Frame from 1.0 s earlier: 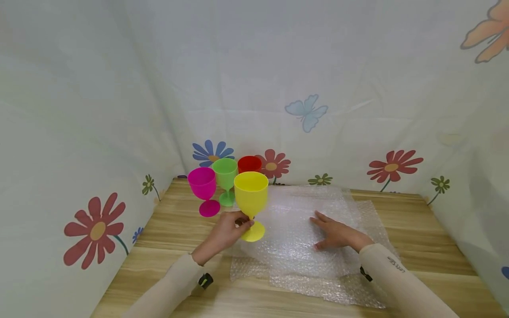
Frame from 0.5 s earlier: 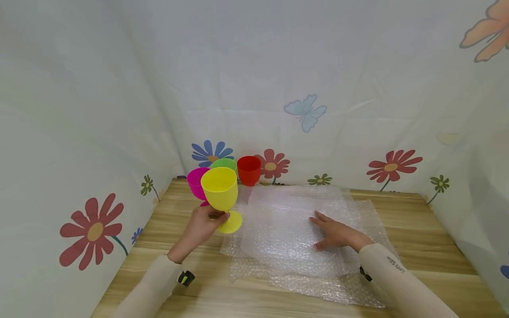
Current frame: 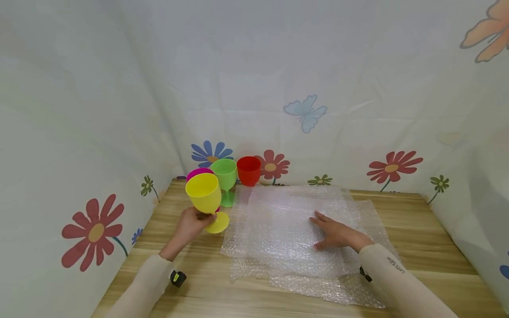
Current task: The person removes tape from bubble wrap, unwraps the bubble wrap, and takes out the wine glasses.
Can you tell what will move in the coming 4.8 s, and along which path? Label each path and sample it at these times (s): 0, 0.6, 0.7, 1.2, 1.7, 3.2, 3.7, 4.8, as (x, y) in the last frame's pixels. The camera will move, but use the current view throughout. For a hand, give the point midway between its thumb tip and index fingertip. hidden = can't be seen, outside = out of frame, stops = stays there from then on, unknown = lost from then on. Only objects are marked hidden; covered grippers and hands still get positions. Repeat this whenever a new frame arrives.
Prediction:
yellow plastic wine glass: (206, 199) (204, 207) stops
stack of clear bubble wrap sheets: (304, 240) (304, 240) (304, 240) (304, 240) (304, 240) (307, 245) (317, 246) (339, 244)
left hand: (211, 214) (205, 217) (204, 218) (204, 218) (204, 218) (235, 226) stops

